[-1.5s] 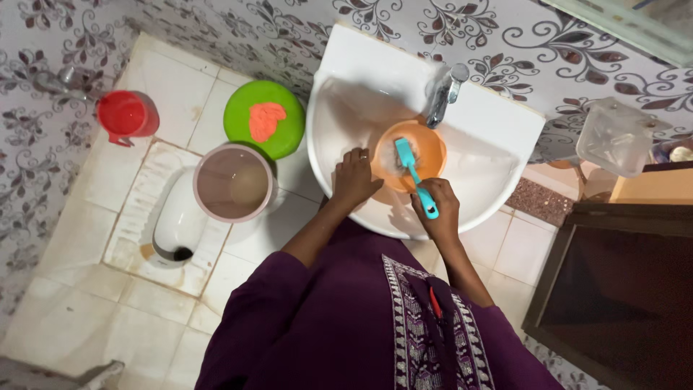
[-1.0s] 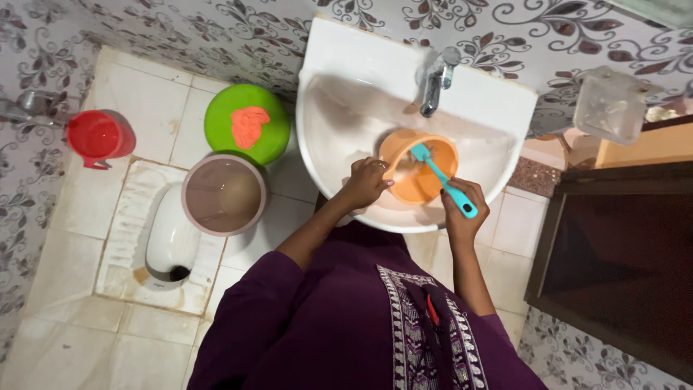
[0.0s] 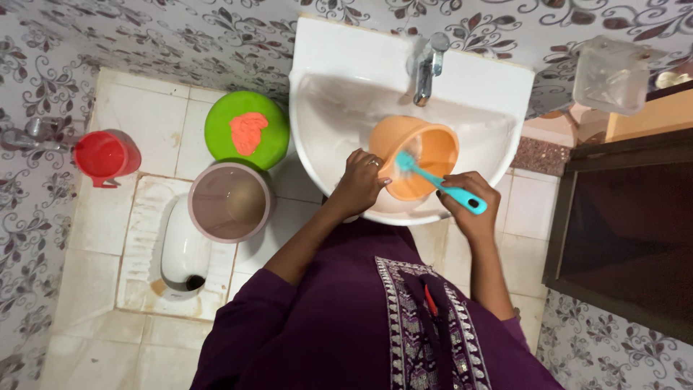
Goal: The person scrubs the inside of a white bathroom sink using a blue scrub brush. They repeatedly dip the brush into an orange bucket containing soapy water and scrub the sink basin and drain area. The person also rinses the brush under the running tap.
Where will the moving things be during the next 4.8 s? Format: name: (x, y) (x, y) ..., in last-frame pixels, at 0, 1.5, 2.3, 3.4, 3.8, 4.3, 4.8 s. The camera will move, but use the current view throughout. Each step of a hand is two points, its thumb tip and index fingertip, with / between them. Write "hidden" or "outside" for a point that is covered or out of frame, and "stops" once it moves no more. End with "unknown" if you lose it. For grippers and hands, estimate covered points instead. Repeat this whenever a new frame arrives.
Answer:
orange plastic mug: (415, 157) (415, 168) (418, 170) (415, 157) (387, 129) (349, 116) (334, 113)
turquoise scrub brush: (437, 182) (439, 185) (448, 182) (452, 176) (455, 181) (491, 166) (451, 177)
left hand: (389, 182)/(383, 165) (386, 189)/(382, 171) (388, 187)/(383, 172) (388, 185)/(380, 166) (345, 150)/(336, 139) (306, 132)/(299, 125) (287, 128)/(282, 121)
right hand: (444, 195)/(446, 185) (447, 196)/(448, 186) (454, 187)/(457, 178) (473, 179)/(476, 172) (501, 181)/(492, 179) (486, 186)/(494, 177) (459, 187)/(460, 175)

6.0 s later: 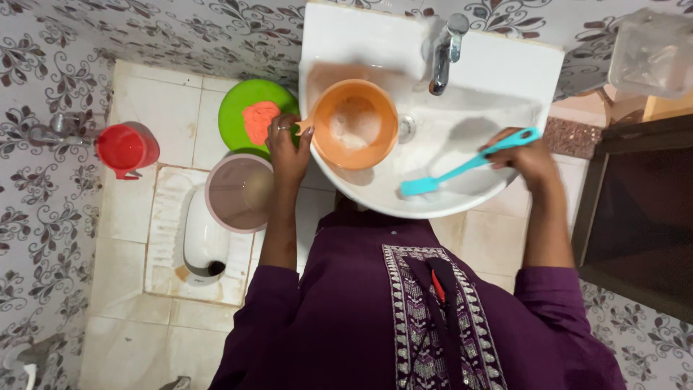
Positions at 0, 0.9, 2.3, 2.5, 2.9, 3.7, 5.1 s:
orange plastic mug: (354, 124) (343, 90) stops
turquoise scrub brush: (470, 165) (447, 163) (477, 93) (459, 80) (491, 98) (464, 133) (414, 148)
left hand: (311, 129)/(298, 118) (406, 140)/(401, 134) (433, 165)/(426, 155) (431, 168)/(424, 158) (420, 163)/(412, 153) (455, 159)/(449, 125) (450, 151)/(447, 139)
right hand: (495, 156)/(492, 146) (457, 165)/(459, 152) (487, 96)/(489, 82) (473, 90)/(472, 77) (507, 79)/(499, 74) (463, 132)/(472, 126) (424, 134)/(421, 135)

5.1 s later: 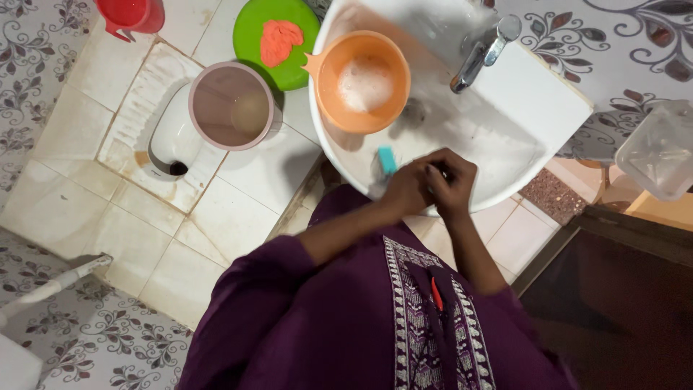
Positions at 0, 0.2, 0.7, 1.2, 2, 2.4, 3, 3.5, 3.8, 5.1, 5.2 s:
turquoise scrub brush: (412, 170) (415, 146) (410, 154) (414, 168) (473, 184) (434, 156) (419, 144) (442, 153) (523, 193) (463, 142) (458, 133)
left hand: (442, 187)/(445, 175) (440, 168)/(440, 158) (443, 175)/(439, 172) (451, 183)/(454, 167) (493, 207)/(493, 199) (443, 179)/(448, 170) (423, 170)/(426, 162) (457, 179)/(461, 160) (521, 221)/(518, 207) (473, 154)/(444, 113) (472, 145)/(435, 106)
right hand: (427, 164)/(424, 163) (423, 148)/(422, 143) (450, 160)/(440, 150) (460, 159)/(452, 153) (460, 190)/(461, 182) (424, 165)/(425, 153) (410, 161)/(413, 146) (445, 174)/(450, 152) (513, 209)/(525, 189) (457, 176)/(468, 156) (455, 170)/(462, 149)

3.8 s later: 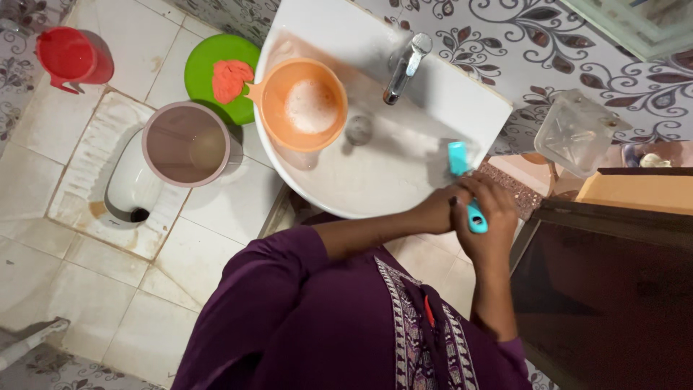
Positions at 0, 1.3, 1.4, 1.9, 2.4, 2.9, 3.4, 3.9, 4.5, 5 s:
turquoise scrub brush: (467, 187) (405, 149) (400, 141) (449, 170) (391, 139) (398, 144) (406, 149) (384, 167) (401, 165) (391, 195)
left hand: (474, 214)/(469, 202) (418, 159)/(385, 126) (416, 151)/(376, 121) (465, 178)/(459, 155) (414, 140)/(382, 112) (416, 151)/(418, 135) (413, 159)/(414, 150) (388, 177)/(389, 171) (400, 171)/(392, 170) (388, 205)/(381, 200)
right hand: (457, 201)/(463, 182) (403, 180)/(410, 160) (401, 174)/(403, 155) (439, 185)/(445, 177) (395, 155)/(397, 148) (403, 150)/(404, 145) (413, 155)/(417, 150) (389, 177)/(393, 168) (401, 166)/(401, 163) (396, 199)/(402, 196)

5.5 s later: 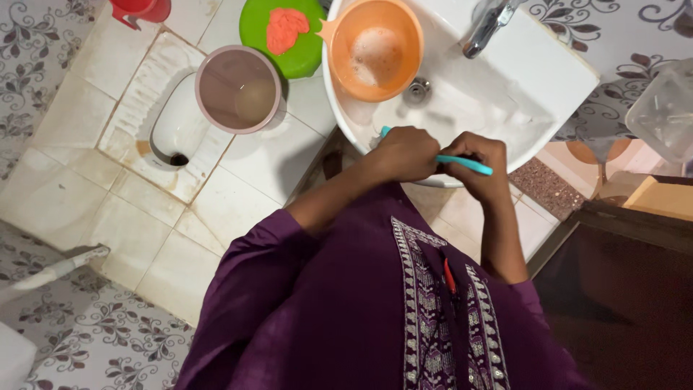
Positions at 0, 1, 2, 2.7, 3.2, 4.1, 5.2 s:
turquoise scrub brush: (435, 157) (440, 157) (438, 158) (429, 136) (438, 143) (453, 153) (557, 166)
left hand: (431, 168)/(419, 161) (437, 166)/(424, 161) (434, 171)/(429, 166) (440, 150)/(431, 140) (440, 157)/(436, 147) (466, 168)/(458, 166) (565, 171)/(550, 167)
right hand: (445, 159)/(446, 156) (447, 159)/(446, 156) (442, 157)/(444, 150) (435, 138)/(432, 136) (440, 144)/(442, 141) (461, 162)/(460, 153) (573, 179)/(559, 172)

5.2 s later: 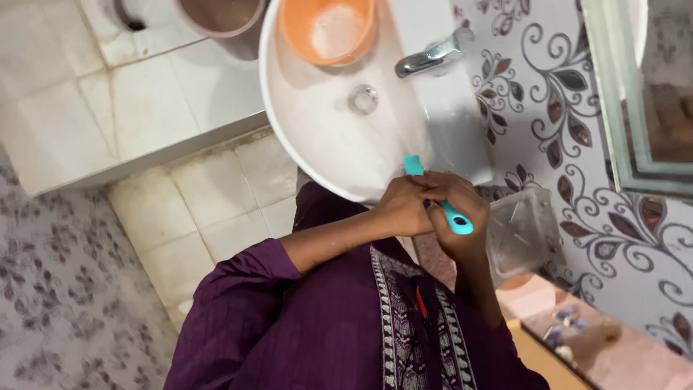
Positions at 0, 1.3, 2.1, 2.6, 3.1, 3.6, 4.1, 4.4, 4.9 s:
turquoise scrub brush: (436, 197) (382, 187) (360, 152) (349, 139) (364, 156) (336, 152) (315, 171) (318, 143) (337, 151)
left hand: (444, 213)/(436, 205) (392, 202)/(390, 198) (359, 165)/(357, 163) (354, 156)/(351, 153) (358, 162)/(355, 159) (331, 177)/(333, 168) (310, 191)/(308, 187) (321, 165)/(322, 158) (328, 172)/(334, 169)
right hand: (437, 206)/(428, 190) (390, 188)/(388, 169) (359, 155)/(363, 136) (349, 144)/(356, 126) (362, 147)/(369, 130) (339, 147)/(348, 125) (318, 170)/(326, 149) (315, 136)/(325, 120) (321, 133)/(329, 123)

